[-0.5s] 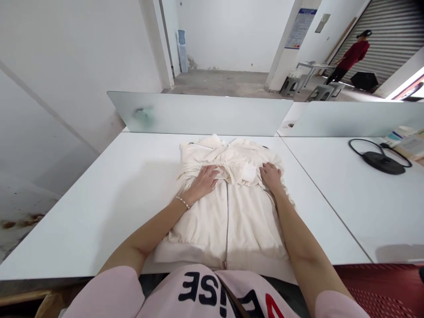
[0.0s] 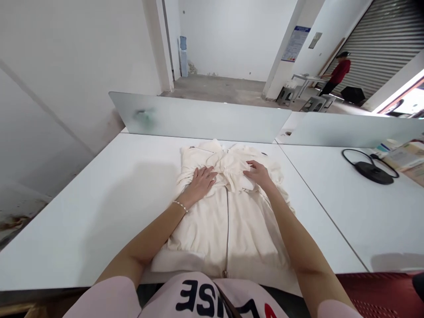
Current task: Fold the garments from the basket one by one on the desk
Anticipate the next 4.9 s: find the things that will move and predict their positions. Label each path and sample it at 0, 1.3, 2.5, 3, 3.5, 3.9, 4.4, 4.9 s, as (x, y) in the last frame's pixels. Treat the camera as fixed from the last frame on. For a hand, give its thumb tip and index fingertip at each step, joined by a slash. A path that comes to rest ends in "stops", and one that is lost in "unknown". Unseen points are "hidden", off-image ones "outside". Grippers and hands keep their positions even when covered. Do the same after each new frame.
cream zip-up jacket: (227, 208) (227, 204) (228, 182) (229, 174) (234, 205) (232, 209) (227, 211) (232, 207)
left hand: (214, 180)/(217, 173) (209, 152)/(206, 149) (203, 136)/(203, 132) (203, 136)/(199, 133) (174, 220)/(186, 219) (188, 241)/(201, 238) (180, 169)/(182, 167) (182, 164)/(183, 167)
right hand: (246, 170)/(246, 163) (254, 159)/(259, 157) (264, 139)/(264, 138) (278, 144)/(286, 144) (292, 239)/(284, 225) (281, 252)/(265, 237) (274, 209)/(268, 198) (178, 243)/(170, 232)

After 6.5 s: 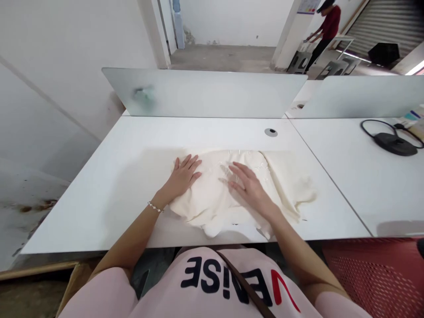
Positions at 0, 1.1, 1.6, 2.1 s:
left hand: (199, 171)/(203, 162) (198, 173)/(200, 164) (172, 158)/(173, 157) (180, 161)/(178, 162)
right hand: (232, 181)/(227, 168) (296, 159)/(302, 160) (312, 186)/(309, 188) (308, 185)/(300, 190)

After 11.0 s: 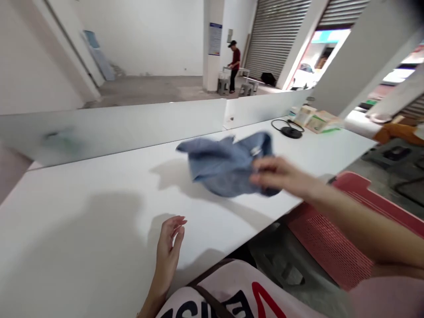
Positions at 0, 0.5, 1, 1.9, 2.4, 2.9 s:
blue checked shirt: (229, 165) (181, 216) (185, 213) (177, 222) (196, 207) (194, 216)
left hand: (181, 227)/(178, 220) (138, 237)/(135, 229) (182, 228)/(179, 220) (175, 243)/(179, 241) (160, 247)/(161, 247) (181, 243)/(180, 242)
right hand: (265, 172)/(253, 170) (201, 223)/(197, 214) (216, 215)/(209, 194) (196, 225)/(183, 223) (253, 180)/(253, 167) (207, 211)/(204, 197)

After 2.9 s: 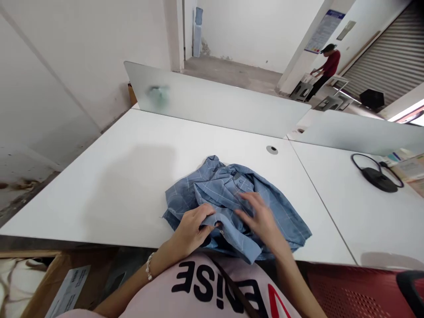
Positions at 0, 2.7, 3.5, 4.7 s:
blue checked shirt: (232, 205) hidden (343, 69) (296, 87)

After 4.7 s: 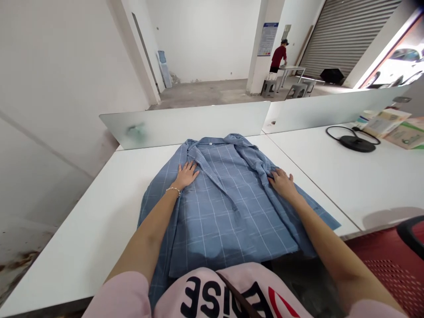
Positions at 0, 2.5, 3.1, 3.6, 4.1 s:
left hand: (198, 172)/(197, 165) (222, 140)/(219, 141) (219, 144)/(216, 142) unknown

